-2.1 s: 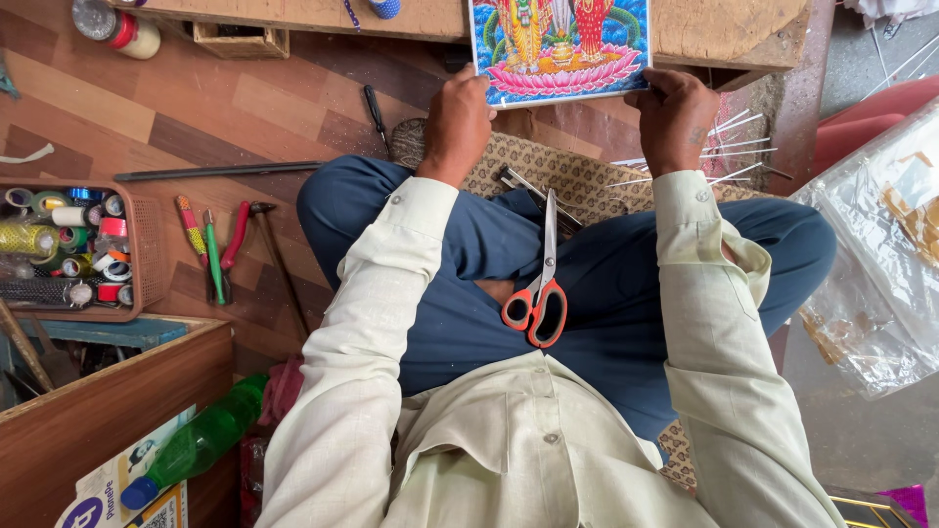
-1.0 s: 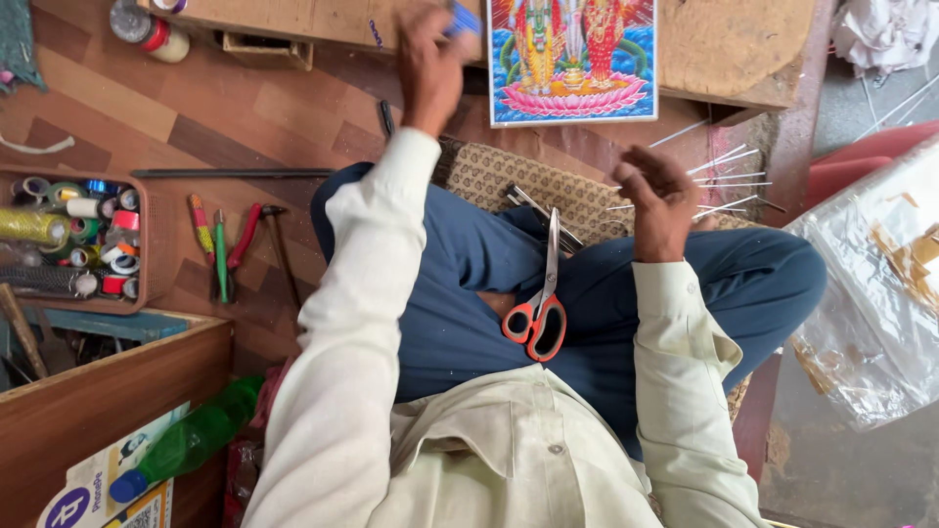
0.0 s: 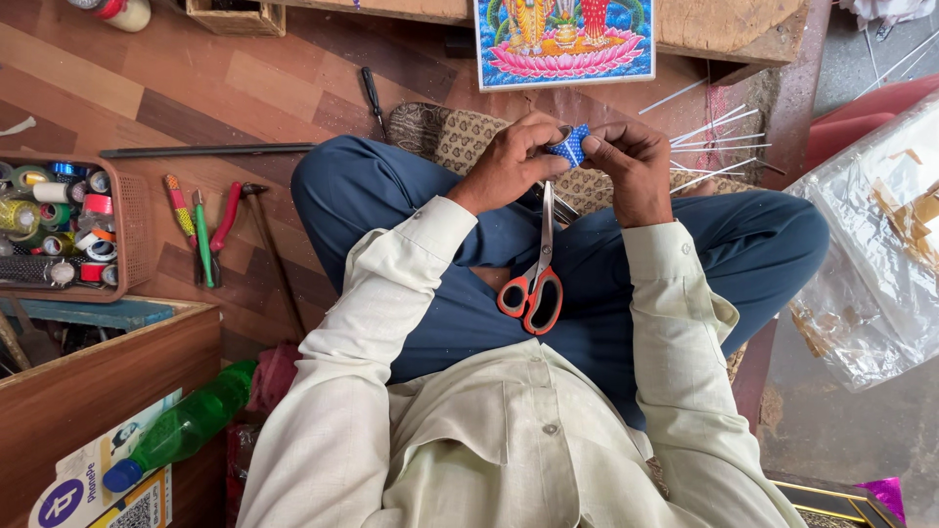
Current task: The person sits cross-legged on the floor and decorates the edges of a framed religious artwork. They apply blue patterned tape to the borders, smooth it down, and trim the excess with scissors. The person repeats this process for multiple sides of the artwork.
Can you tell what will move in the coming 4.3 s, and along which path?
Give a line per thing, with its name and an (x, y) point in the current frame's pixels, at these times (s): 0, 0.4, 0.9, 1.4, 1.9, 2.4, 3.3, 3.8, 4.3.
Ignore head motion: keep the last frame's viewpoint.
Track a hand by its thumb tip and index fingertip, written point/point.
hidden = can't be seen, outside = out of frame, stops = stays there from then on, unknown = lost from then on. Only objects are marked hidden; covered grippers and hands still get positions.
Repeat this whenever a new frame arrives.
blue dotted tape roll: (569, 145) (572, 67) (509, 22) (523, 15) (521, 19) (506, 30) (509, 51) (496, 68) (487, 72)
left hand: (567, 171)/(561, 152) (588, 74)/(562, 73) (538, 26)/(505, 30) (548, 10)/(537, 7) (546, 15)/(536, 13) (529, 28)/(518, 25) (528, 33)/(520, 36) (514, 47)/(509, 49) (502, 56)/(493, 57)
right hand: (587, 140)/(585, 140) (621, 41)/(621, 48) (681, 6)/(680, 16) outside/(696, 11) (696, 2)/(692, 14) (676, 5)/(676, 18) (678, 14)/(679, 11) (533, 83)/(528, 46) (620, 47)/(639, 29)

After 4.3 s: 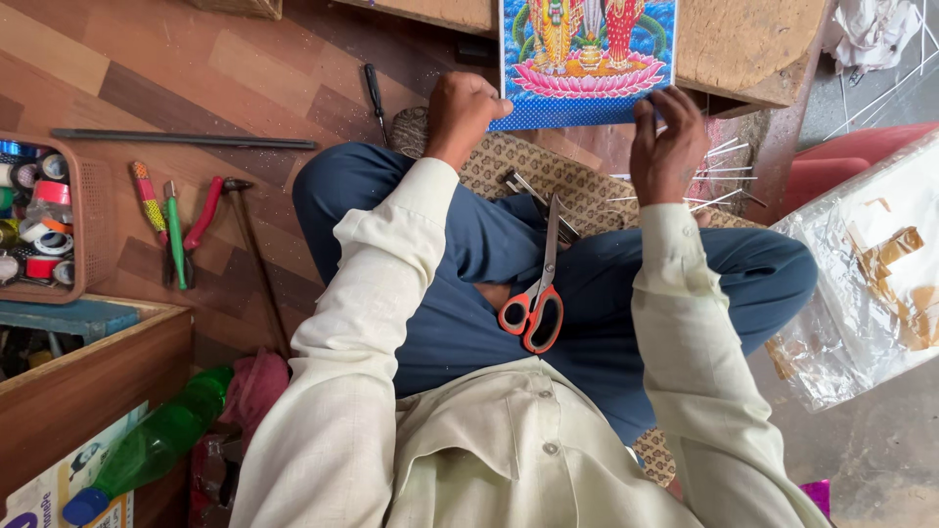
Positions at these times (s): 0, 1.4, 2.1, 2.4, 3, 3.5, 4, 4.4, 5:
colorful religious picture panel: (587, 43) (612, 62) (610, 102) stops
blue dotted tape roll: (490, 120) hidden (504, 146) (498, 138) (519, 170) (511, 167) (505, 172) (497, 163) (431, 10)
orange-handled scissors: (544, 285) (544, 285) (544, 285) (549, 282) (549, 263) (533, 228) (531, 221) (537, 247) (545, 275)
left hand: (508, 105)/(498, 104) (553, 111)/(542, 55) (506, 144)/(505, 127) (502, 140)/(495, 128) (530, 151)/(529, 165) (522, 149)/(509, 151) (515, 156)/(512, 157) (504, 137)/(498, 133) (518, 47)/(500, 59)
right hand: (636, 107)/(658, 90) (701, 118)/(697, 80) (528, 344)/(556, 313) (562, 331)/(560, 314) (560, 311)/(542, 298) (532, 275)/(522, 262) (519, 267)/(517, 245) (523, 297)/(535, 262) (561, 245)/(566, 218)

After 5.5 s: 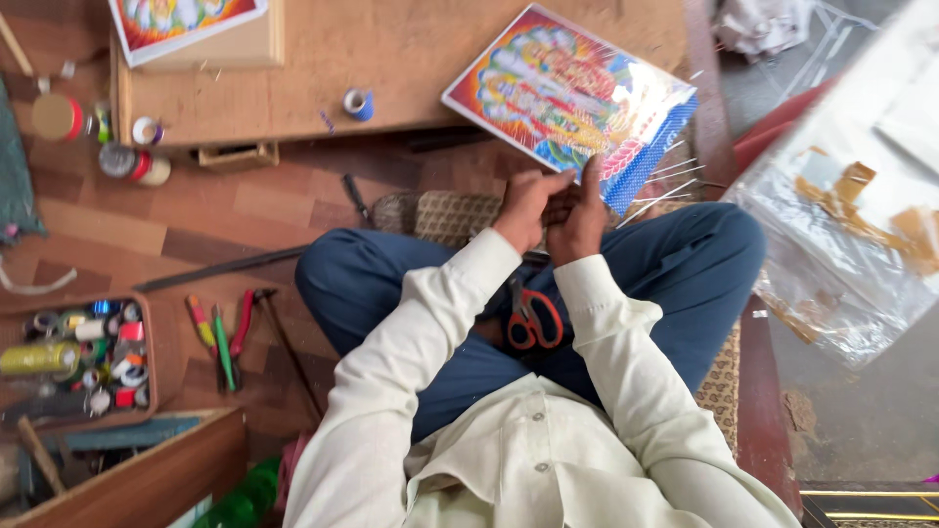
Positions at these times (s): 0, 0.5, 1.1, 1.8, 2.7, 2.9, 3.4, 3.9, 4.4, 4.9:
colorful religious picture panel: (569, 106) (707, 185) (720, 294) (711, 341) (689, 303) (698, 295) (589, 265) (640, 281) (603, 202) (467, 137)
left hand: (570, 173)/(575, 176) (665, 119)/(646, 86) (666, 257)/(658, 229) (682, 285)/(679, 261) (592, 269)/(579, 256) (605, 253)/(587, 225) (751, 243)/(754, 232) (531, 195)/(530, 187) (499, 221)/(506, 208) (423, 132)/(431, 135)
right hand: (589, 160)/(567, 168) (844, 201)/(832, 166) (822, 246)/(851, 215) (720, 273)/(726, 230) (819, 297)/(821, 277) (808, 270)/(806, 262) (716, 239)/(702, 238) (743, 229)/(733, 224) (792, 109)/(757, 156) (548, 154)/(537, 146)

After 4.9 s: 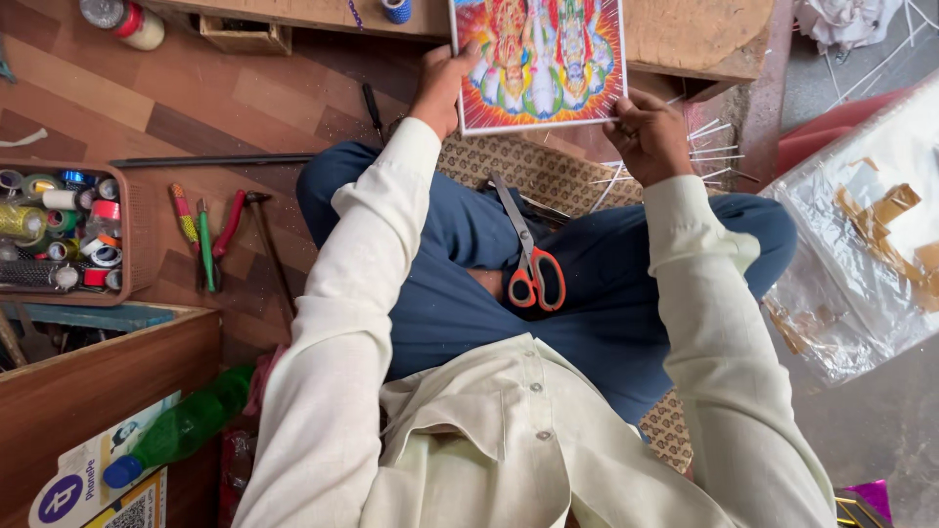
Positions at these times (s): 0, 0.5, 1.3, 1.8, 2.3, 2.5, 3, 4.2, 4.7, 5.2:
colorful religious picture panel: (538, 50) (542, 63) (540, 30) (539, 18) (544, 47) stops
blue dotted tape roll: (396, 9) (396, 9) (396, 9) (396, 9) (431, 2) (531, 113) (538, 145) (440, 102) (442, 100) (449, 97)
left hand: (484, 36)/(491, 42) (466, 83)/(462, 82) (462, 77)/(461, 73) (450, 75)/(439, 75) (440, 1)/outside (529, 130)/(527, 116) (545, 161)/(531, 144) (473, 76)/(465, 76) stops
right hand: (617, 93)/(606, 81) (607, 76)/(606, 74) (612, 58)/(616, 42) (611, 63)/(614, 48) (624, 89)/(638, 75) (577, 134)/(571, 110) (555, 142)/(554, 141) (629, 68)/(627, 81) (627, 63)/(625, 76) (623, 61)/(624, 77)

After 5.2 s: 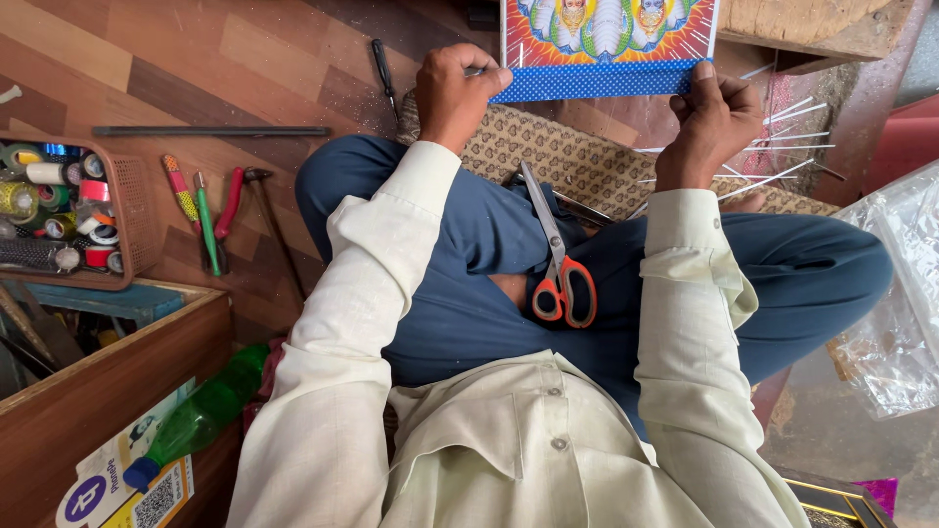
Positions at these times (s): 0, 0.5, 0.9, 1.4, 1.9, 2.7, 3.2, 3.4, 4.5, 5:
colorful religious picture panel: (609, 29) (609, 29) (609, 29) (609, 29) (609, 29) (609, 29) (609, 29) (609, 29) (609, 29) outside
blue dotted tape roll: (477, 76) (477, 79) (485, 100) (479, 105) (483, 113) (489, 127) (486, 121) (486, 121) (433, 16) outside
orange-handled scissors: (558, 258) (558, 258) (558, 258) (558, 258) (558, 258) (543, 266) (515, 188) (515, 189) (532, 269) (532, 269)
left hand: (506, 75)/(494, 74) (506, 77)/(496, 79) (505, 80)/(496, 80) (498, 81)/(493, 80) (497, 100)/(491, 96) (485, 98)/(497, 67) (480, 96)/(495, 61) (479, 95)/(495, 59) outside outside
right hand: (711, 60)/(707, 81) (709, 68)/(722, 77) (714, 63)/(715, 55) (510, 135)/(511, 81) (602, 177)/(626, 148) (520, 313)/(508, 310) (479, 243)/(472, 231) (476, 244)/(471, 227) (513, 271)/(546, 215) (584, 47)/(584, 36)

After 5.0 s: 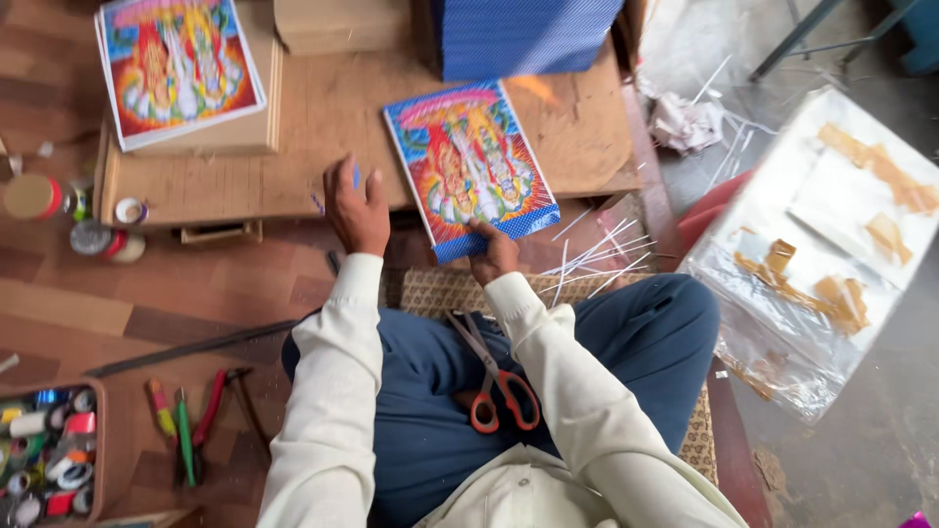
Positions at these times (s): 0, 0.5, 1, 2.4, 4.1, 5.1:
colorful religious picture panel: (469, 169) (542, 223) (512, 253) (529, 257) (529, 247) (544, 262)
blue dotted tape roll: (354, 177) (350, 206) stops
metal utility knife: (516, 339) (516, 339) (516, 339) (516, 339) (505, 341) (617, 291)
left hand: (381, 169)/(353, 147) (499, 218)/(481, 179) (476, 235)/(462, 225) (477, 219)/(472, 221) (463, 223)/(465, 229) (477, 248)/(475, 259)
right hand: (476, 209)/(475, 204) (602, 231)/(599, 212) (564, 233)/(565, 219) (593, 227)/(607, 178) (518, 351)/(518, 343) (602, 282)/(603, 249)

